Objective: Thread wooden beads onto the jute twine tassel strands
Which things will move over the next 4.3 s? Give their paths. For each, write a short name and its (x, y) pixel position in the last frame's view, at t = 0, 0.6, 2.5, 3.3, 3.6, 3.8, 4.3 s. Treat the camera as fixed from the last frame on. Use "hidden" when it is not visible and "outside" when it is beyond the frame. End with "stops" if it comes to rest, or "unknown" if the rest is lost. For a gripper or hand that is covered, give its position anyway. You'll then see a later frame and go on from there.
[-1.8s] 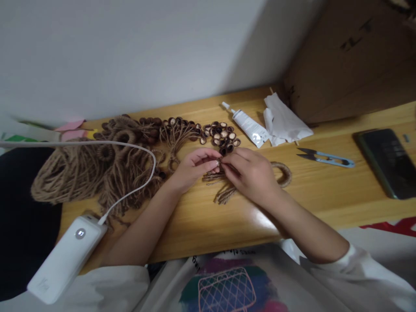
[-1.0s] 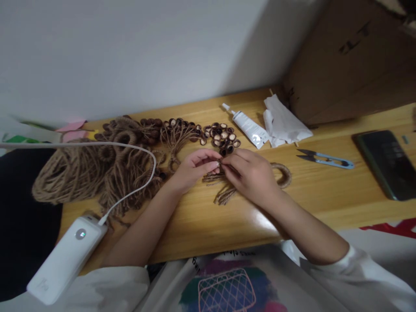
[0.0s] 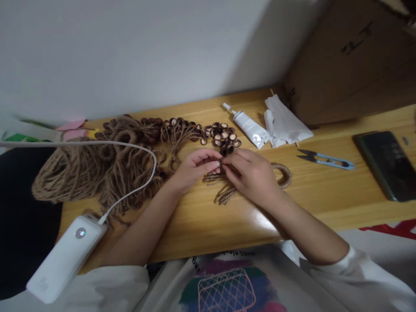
jute twine tassel with loop: (230, 190) (231, 190) (238, 181) (238, 179) (226, 173) (238, 179) (227, 187)

